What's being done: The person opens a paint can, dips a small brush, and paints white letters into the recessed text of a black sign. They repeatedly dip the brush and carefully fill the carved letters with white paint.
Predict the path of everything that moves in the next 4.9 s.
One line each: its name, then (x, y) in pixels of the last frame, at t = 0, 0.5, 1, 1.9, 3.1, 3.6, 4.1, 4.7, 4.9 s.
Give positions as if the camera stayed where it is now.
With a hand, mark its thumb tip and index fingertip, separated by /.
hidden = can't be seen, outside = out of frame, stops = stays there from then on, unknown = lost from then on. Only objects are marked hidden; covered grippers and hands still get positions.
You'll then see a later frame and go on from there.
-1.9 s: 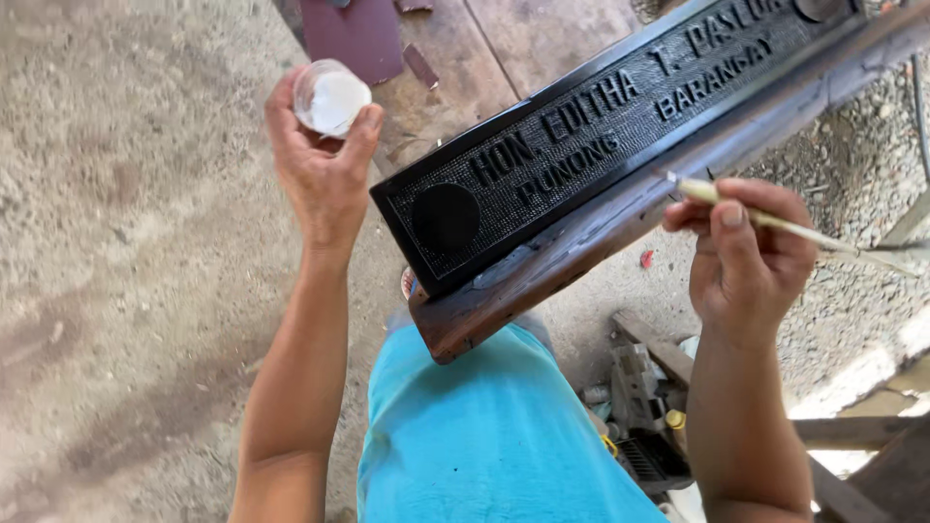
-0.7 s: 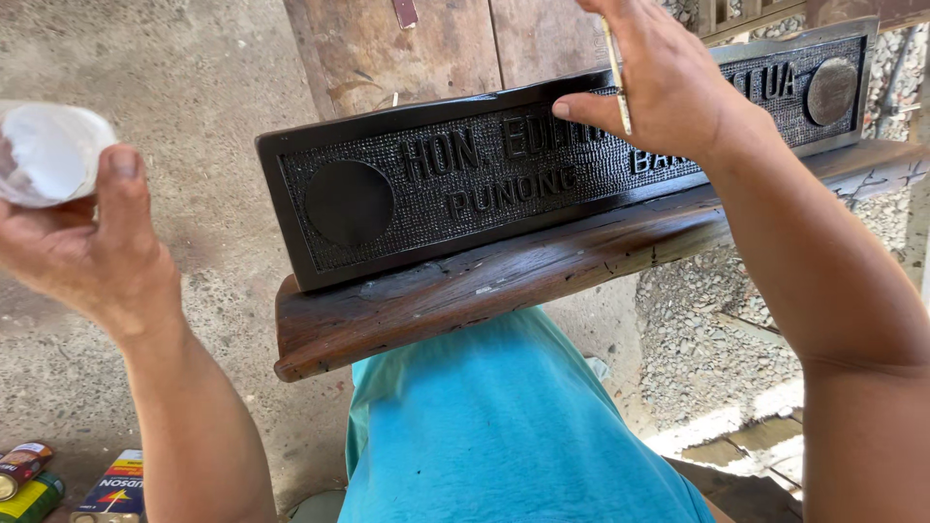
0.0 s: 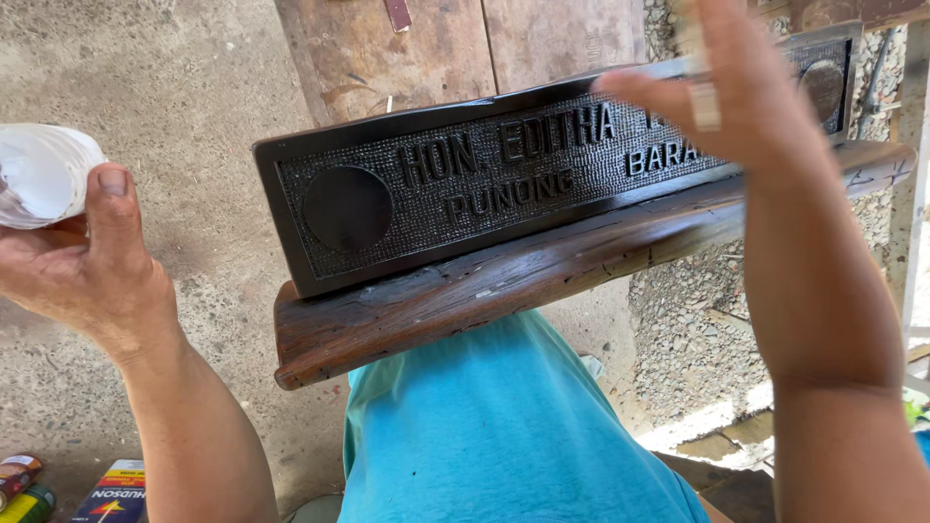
small clear cup of white paint: (44, 176) (107, 77) (279, 42) (345, 72) (343, 85) (338, 75) stops
thin cream-handled paintbrush: (695, 58) (718, 86) (752, 126) (487, 48) (525, 22) (520, 15) (441, 78) (512, 72) (519, 44)
left hand: (119, 201)/(67, 180) (192, 112)/(53, 51) (334, 71)/outside (370, 110)/(305, 12) (386, 111)/(302, 33) (368, 114)/(294, 13) stops
right hand: (613, 99)/outside (920, 243)/(895, 220) (688, 101)/(675, 77) (398, 69)/(407, 52) (447, 49)/(445, 49) (433, 50)/(432, 28) (376, 89)/(358, 64) (443, 91)/(437, 72) (434, 68)/(431, 39)

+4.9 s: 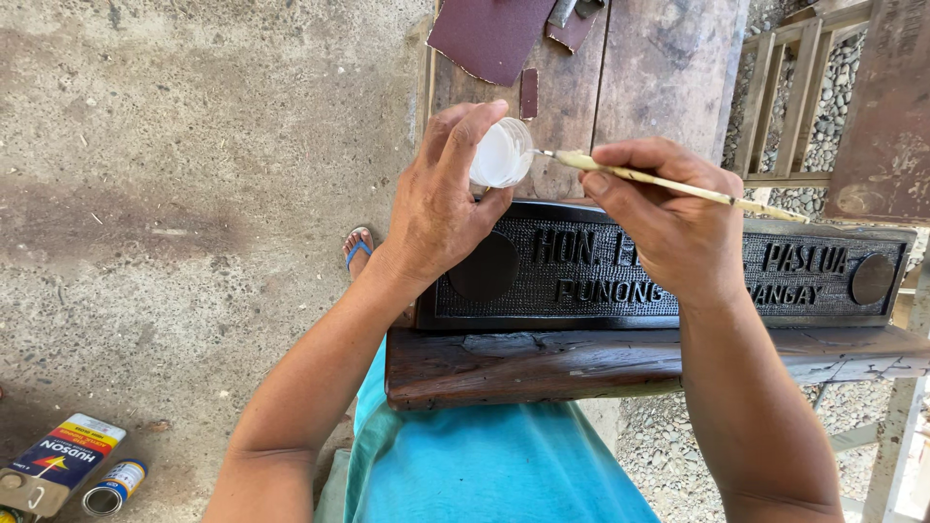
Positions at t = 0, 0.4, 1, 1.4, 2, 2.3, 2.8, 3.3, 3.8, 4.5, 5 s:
small clear cup of white paint: (500, 154) (504, 156) (502, 156) (499, 154) (501, 153) (504, 153) (503, 156) (502, 153) (498, 153) (314, 309) (333, 339)
thin cream-handled paintbrush: (668, 185) (605, 170) (662, 186) (664, 166) (675, 184) (655, 177) (610, 152) (676, 167) (661, 187) (689, 245) (676, 254)
left hand: (507, 186)/(500, 106) (506, 189)/(504, 108) (512, 189)/(503, 111) (509, 188)/(498, 107) (509, 184)/(501, 106) (506, 186)/(503, 106) (504, 190)/(507, 107) (511, 185)/(502, 108) (512, 183)/(497, 104) (375, 302)/(276, 281) (389, 327)/(285, 314)
right hand: (589, 178)/(594, 157) (537, 171)/(544, 152) (588, 187)/(591, 170) (595, 165)/(594, 158) (597, 185)/(598, 166) (565, 176)/(572, 159) (532, 166)/(538, 150) (606, 168)/(602, 151) (597, 187)/(591, 165) (616, 246)/(623, 230) (596, 246)/(609, 236)

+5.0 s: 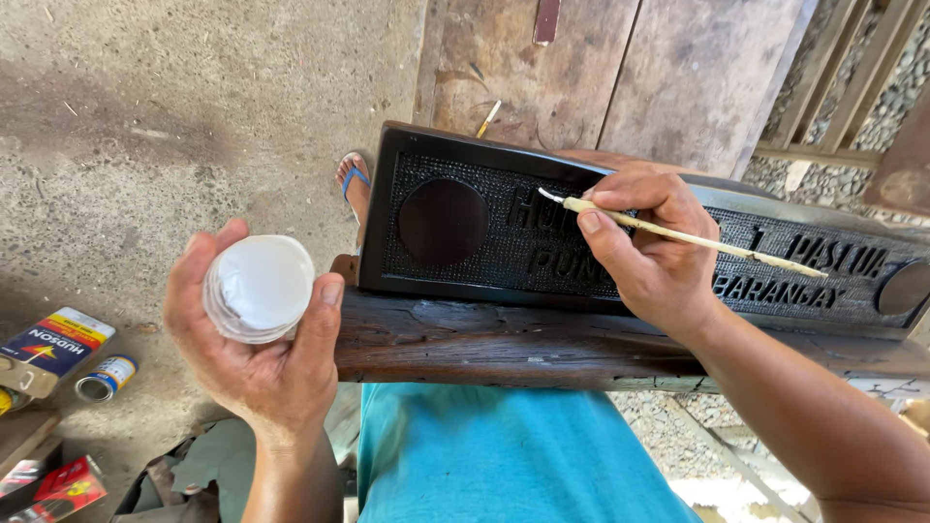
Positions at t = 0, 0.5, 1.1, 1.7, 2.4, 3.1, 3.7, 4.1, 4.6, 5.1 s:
thin cream-handled paintbrush: (683, 237) (660, 248) (654, 248) (653, 247) (660, 252) (656, 253) stops
right hand: (590, 214)/(608, 203) (564, 223)/(584, 215) (562, 219)/(582, 211) (563, 217)/(581, 207) (565, 222)/(584, 217) (558, 224)/(576, 218) (555, 229)/(576, 225) (555, 229)/(576, 225) (554, 237)/(574, 231) (553, 236)/(572, 230)

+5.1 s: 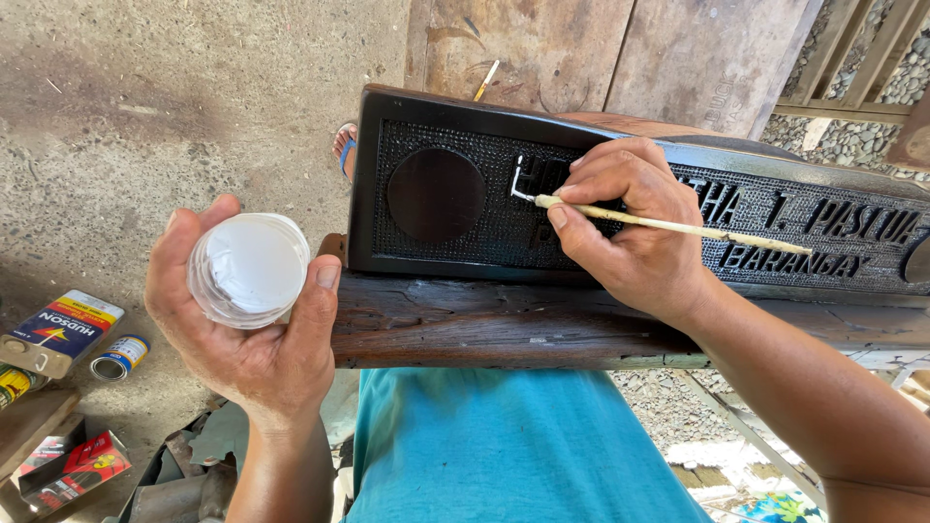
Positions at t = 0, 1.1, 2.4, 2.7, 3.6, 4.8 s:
thin cream-handled paintbrush: (663, 224) (673, 213) (682, 213) stops
right hand: (555, 208)/(576, 200) (567, 196)/(586, 186) (580, 190)/(601, 188) (584, 184)/(605, 177) (578, 182)/(602, 174) (570, 199)/(595, 192)

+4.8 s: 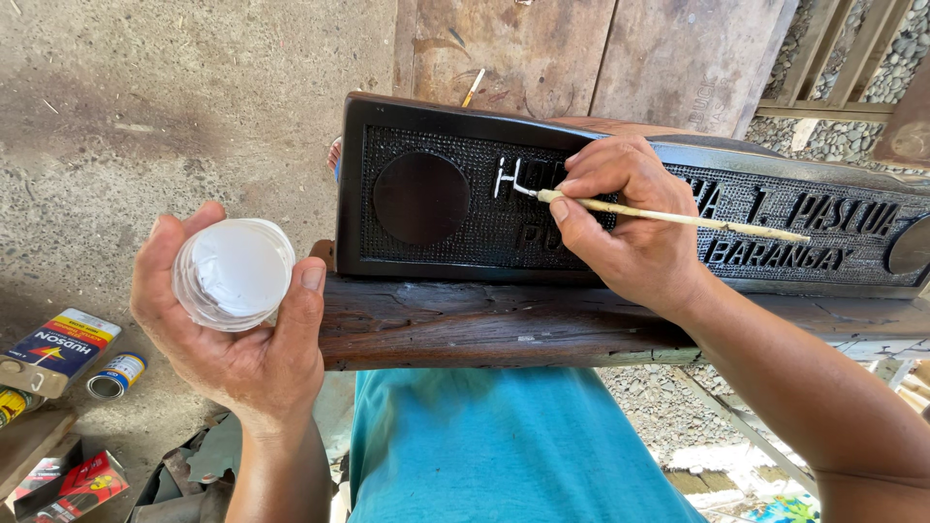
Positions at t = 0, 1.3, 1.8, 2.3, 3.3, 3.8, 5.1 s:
small clear cup of white paint: (234, 275) (241, 270) (405, 60) (466, 68) (457, 53) (439, 46) (398, 39)
thin cream-handled paintbrush: (663, 215) (657, 215) (751, 152) (639, 70) (694, 52) (715, 71) (676, 218)
left hand: (310, 265)/(171, 243) (315, 261)/(175, 232) (451, 101)/outside (472, 109)/outside (473, 96)/outside (471, 90)/outside (431, 90)/outside
right hand: (555, 200)/(578, 192) (553, 208)/(574, 200) (616, 148)/(628, 132) (505, 99)/(519, 69) (575, 71)/(576, 38) (616, 79)/(611, 61) (575, 193)/(594, 186)

